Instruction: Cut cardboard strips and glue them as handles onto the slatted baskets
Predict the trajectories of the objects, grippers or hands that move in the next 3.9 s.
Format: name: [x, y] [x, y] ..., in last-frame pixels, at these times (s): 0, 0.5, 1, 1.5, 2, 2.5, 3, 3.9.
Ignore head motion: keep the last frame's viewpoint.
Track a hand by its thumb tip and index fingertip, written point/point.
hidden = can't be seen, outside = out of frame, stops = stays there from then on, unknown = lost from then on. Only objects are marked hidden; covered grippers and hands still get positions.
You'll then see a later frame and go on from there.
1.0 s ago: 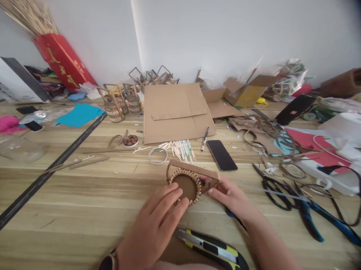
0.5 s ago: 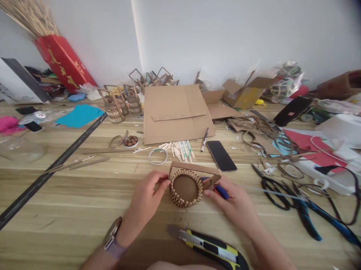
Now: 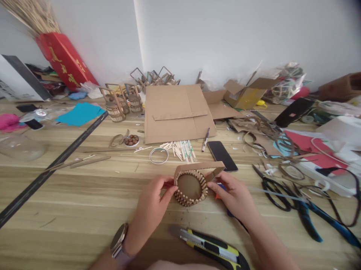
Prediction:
small slatted basket with cardboard handle: [191, 187] [191, 187] [189, 187] [189, 187] [194, 189] [180, 181] [117, 155] [106, 144]
left hand: [173, 185]/[175, 183] [173, 186]/[176, 186] [169, 186]/[169, 179] [175, 178]/[175, 164] [206, 174]/[203, 162] [181, 152]/[179, 151] [105, 130]/[109, 129] [88, 120]/[92, 119]
right hand: [209, 181]/[208, 184] [208, 182]/[209, 185] [208, 184]/[209, 186] [210, 180]/[210, 183] [221, 188]/[217, 193] [229, 189]/[230, 202] [217, 190]/[216, 195] [215, 194]/[217, 200]

